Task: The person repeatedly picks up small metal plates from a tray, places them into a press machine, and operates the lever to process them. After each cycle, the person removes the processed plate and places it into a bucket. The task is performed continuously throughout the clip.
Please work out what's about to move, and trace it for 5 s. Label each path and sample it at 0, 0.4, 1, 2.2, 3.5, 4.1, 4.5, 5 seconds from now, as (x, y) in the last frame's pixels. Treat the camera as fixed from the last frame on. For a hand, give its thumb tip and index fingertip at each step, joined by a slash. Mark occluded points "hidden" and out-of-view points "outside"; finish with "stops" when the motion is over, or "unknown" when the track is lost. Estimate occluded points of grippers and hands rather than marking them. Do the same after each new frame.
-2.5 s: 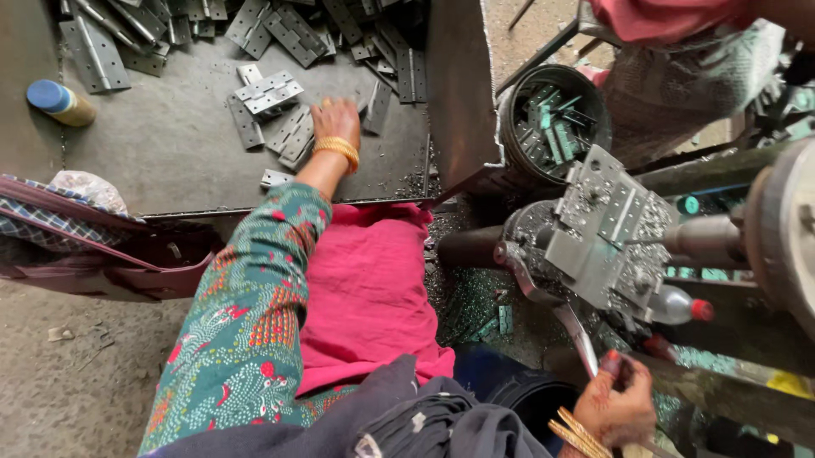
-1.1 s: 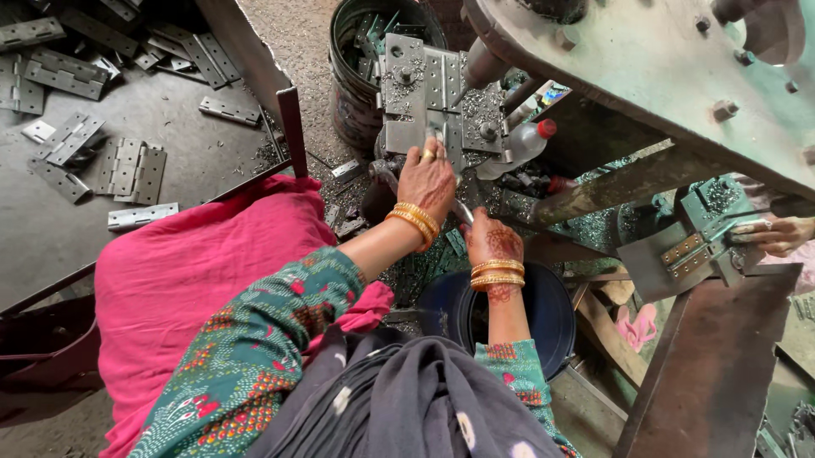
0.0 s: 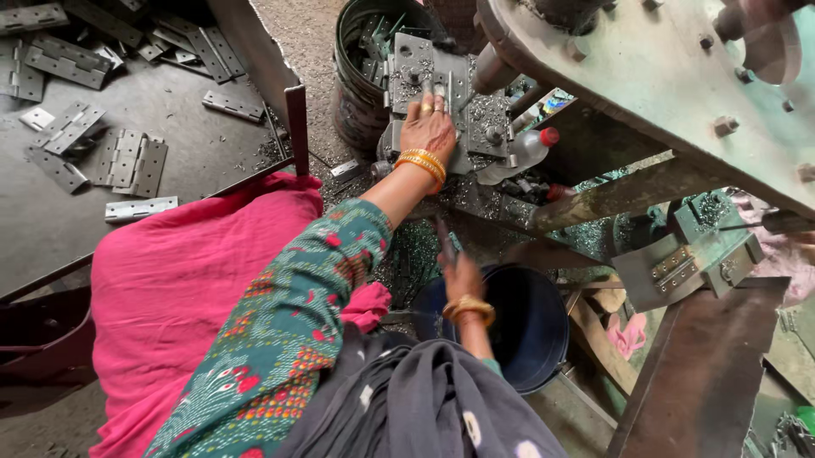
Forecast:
steel hinge: (442, 97) (444, 85) (473, 128) (446, 112) (451, 95) (451, 95) (451, 95) (456, 77)
steel hinge: (120, 158) (120, 158) (120, 158) (120, 158) (150, 155) (387, 155) (449, 147) (449, 127)
left hand: (432, 118)/(430, 101) (438, 109)/(438, 96) (464, 148)/(464, 146) (419, 108)/(428, 116) (141, 166)/(135, 165) (372, 152)/(365, 133) (445, 185)/(433, 185) (447, 153)/(439, 157)
right hand: (447, 254)/(458, 256) (441, 256)/(459, 260) (451, 239)/(466, 234) (438, 257)/(448, 265) (440, 268)/(451, 272) (451, 249)/(465, 254) (457, 245)/(473, 252) (450, 247)/(465, 255)

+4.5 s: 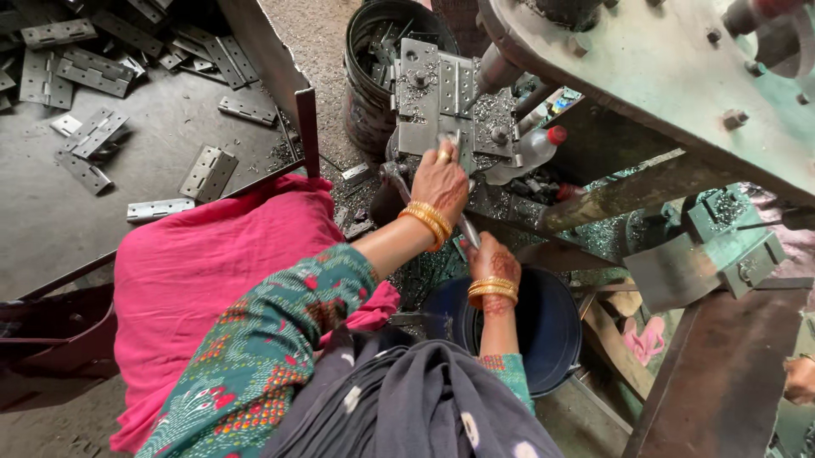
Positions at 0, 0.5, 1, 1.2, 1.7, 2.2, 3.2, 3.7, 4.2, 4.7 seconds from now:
metal press lever: (465, 228) (458, 230) (461, 215) (450, 229) (456, 229) (459, 221) (466, 223) (454, 228) (450, 236) (447, 239)
steel hinge: (457, 85) (462, 72) (455, 56) (457, 53) hidden hidden hidden hidden hidden hidden
steel hinge: (456, 142) (457, 122) (451, 107) (450, 103) (445, 93) (458, 135) (459, 124) (452, 105) (452, 100) (432, 91)
left hand: (452, 179)/(441, 180) (455, 149)/(447, 153) (446, 135)/(440, 131) (446, 129)/(442, 123) (440, 128)/(437, 121) (440, 164)/(444, 144) (463, 145)/(448, 143) (458, 130)/(447, 120) (449, 129)/(446, 106) (425, 127)/(421, 110)
right hand: (464, 240)/(480, 247) (458, 242)/(473, 251) (456, 248)/(466, 254) (444, 248)/(460, 251) (453, 254)/(467, 257) (466, 242)/(480, 241) (459, 239)/(475, 248) (456, 249)/(467, 250) (447, 249)/(463, 256) (439, 258)/(454, 263)

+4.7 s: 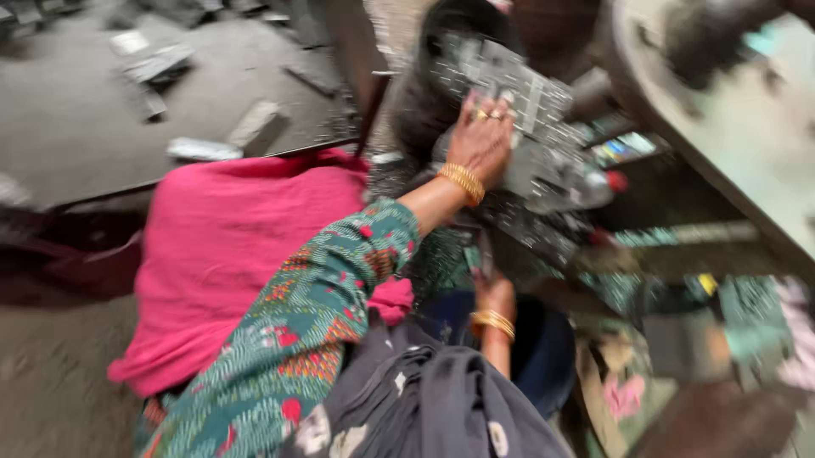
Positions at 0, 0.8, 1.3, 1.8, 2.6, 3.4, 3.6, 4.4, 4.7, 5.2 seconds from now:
metal press lever: (483, 249) (489, 249) (495, 253) (509, 245) (486, 245) (499, 251) (502, 239) (512, 240) (517, 242) (490, 249)
steel hinge: (525, 102) (552, 104) (552, 104) (552, 104) (560, 68) hidden hidden hidden hidden hidden
steel hinge: (257, 127) (277, 120) (332, 118) (538, 157) (540, 119) (564, 104) (536, 156) (542, 166) (548, 154) (543, 140)
left hand: (504, 135)/(504, 117) (284, 136)/(258, 111) (335, 122)/(328, 111) (527, 177)/(517, 168) (527, 143)/(528, 123) (534, 125)/(538, 102) (509, 176)/(513, 154) (520, 188)/(513, 173) (536, 179)/(526, 162) (531, 162)/(522, 149)
right hand: (470, 266)/(482, 274) (484, 267)/(495, 276) (485, 268)/(496, 279) (505, 260)/(518, 268) (486, 263)/(498, 270) (487, 263)/(492, 271) (504, 262)/(516, 262) (505, 254)/(521, 260) (508, 254)/(524, 262) (484, 260)/(499, 273)

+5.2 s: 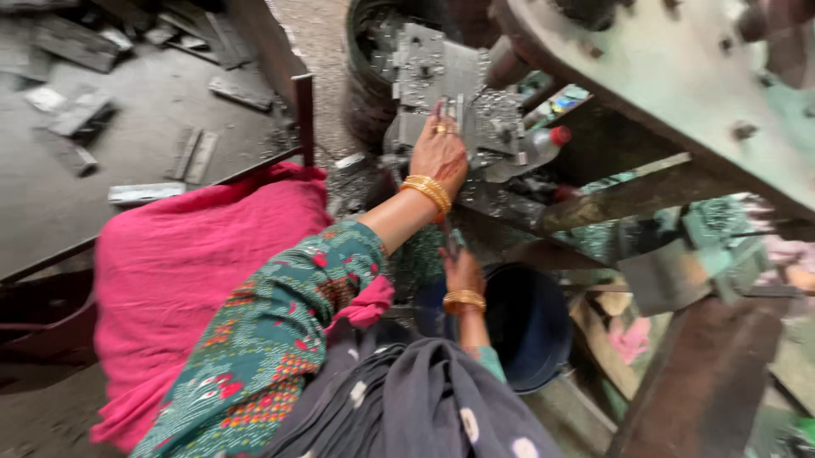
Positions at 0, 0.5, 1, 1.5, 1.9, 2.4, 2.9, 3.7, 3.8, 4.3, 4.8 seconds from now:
metal press lever: (447, 234) (450, 232) (456, 225) (446, 237) (452, 245) (453, 226) (462, 216) (446, 236) (456, 227) (452, 228) (461, 215)
steel hinge: (458, 120) (454, 108) (451, 86) (451, 85) (451, 85) (451, 85) (451, 85) (458, 59) (455, 61) hidden hidden
steel hinge: (190, 155) (190, 155) (190, 155) (190, 155) (208, 150) (475, 134) (450, 133) (454, 111) (452, 110) (451, 86) (462, 172)
left hand: (459, 142)/(449, 132) (454, 131)/(447, 121) (448, 126)/(444, 111) (259, 150)/(260, 149) (216, 157)/(194, 143) (449, 123)/(451, 129) (445, 162)/(437, 163) (447, 138)/(443, 131) (446, 133)/(442, 126) (445, 115)/(443, 104) (443, 179)/(451, 165)
right hand: (443, 246)/(462, 255) (445, 248)/(461, 257) (452, 251)/(464, 258) (441, 258)/(457, 263) (449, 259)/(464, 258) (458, 248)/(472, 247) (466, 240)/(482, 242) (442, 259)/(460, 266) (455, 257)/(469, 263) (453, 258)/(470, 263) (471, 223)/(496, 217)

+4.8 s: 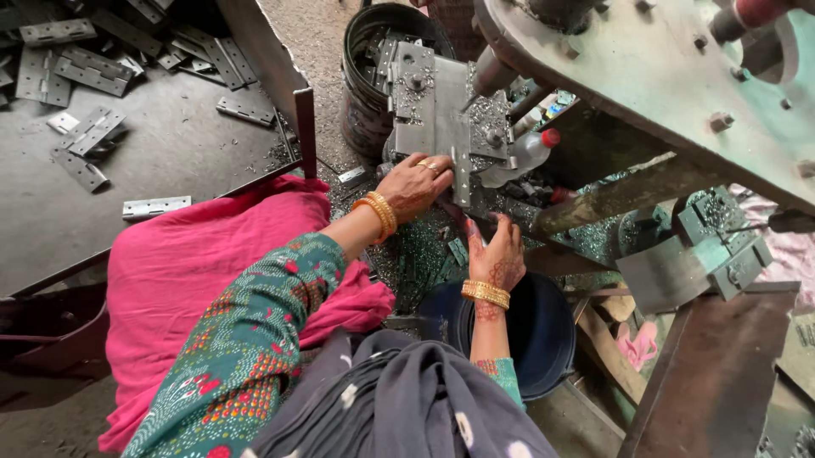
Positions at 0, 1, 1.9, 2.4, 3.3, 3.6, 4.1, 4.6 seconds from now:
metal press lever: (461, 219) (451, 236) (459, 226) (453, 239) (455, 233) (442, 246) (448, 252) (458, 244)
steel hinge: (460, 176) (459, 132) (451, 127) (452, 119) (446, 95) (447, 85) (452, 94) (452, 94)
steel hinge: (244, 112) (244, 112) (244, 112) (244, 112) (244, 112) (244, 112) (228, 121) (274, 142)
left hand: (442, 183)/(451, 169) (440, 142)/(433, 141) (453, 150)/(443, 141) (452, 138)/(448, 129) (443, 134)/(437, 124) (437, 128)/(438, 105) (230, 126)/(233, 110) (281, 148)/(280, 137)
right hand: (471, 226)/(496, 219) (445, 257)/(463, 261) (465, 250)/(478, 249) (456, 258)/(470, 262) (450, 267)/(465, 269) (436, 274)/(454, 272) (450, 285)/(468, 278) (455, 269)/(478, 254)

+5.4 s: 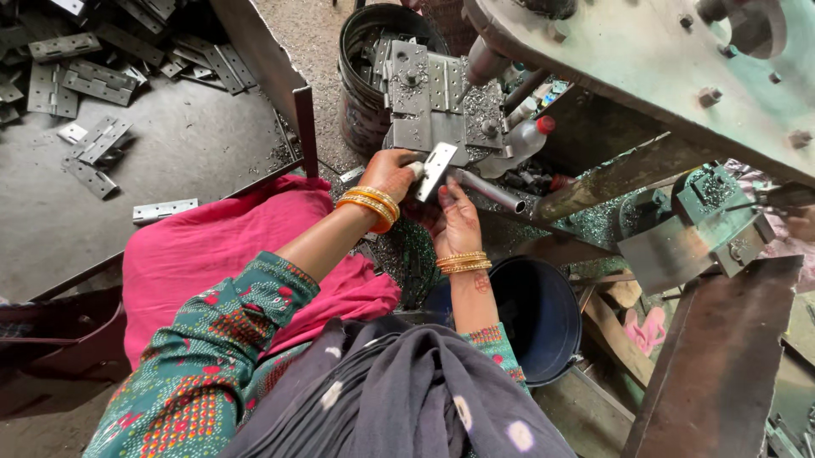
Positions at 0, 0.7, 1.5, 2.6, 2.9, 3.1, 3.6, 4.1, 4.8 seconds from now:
metal press lever: (484, 190) (484, 190) (484, 190) (467, 192) (452, 224) (462, 207) (451, 224) (453, 230) (457, 206)
steel hinge: (446, 84) (446, 84) (446, 84) (446, 84) (452, 62) (450, 55) (448, 40) hidden hidden
steel hinge: (436, 170) (434, 180) (434, 173) (450, 116) (450, 110) (449, 104) (449, 89) (451, 85) (447, 125)
left hand: (419, 169)/(420, 159) (434, 176)/(427, 168) (428, 178)/(422, 170) (454, 134)/(446, 122) (453, 130)/(443, 121) (454, 124)/(444, 120) (450, 120)/(444, 103) (445, 122)/(449, 96) (440, 168)/(438, 141)
right hand: (443, 190)/(436, 175) (435, 200)/(436, 180) (441, 197)/(432, 181) (486, 210)/(491, 213) (458, 239)/(471, 242) (464, 242)/(478, 241) (456, 247)/(468, 243) (453, 251)/(465, 253) (471, 235)/(483, 228)

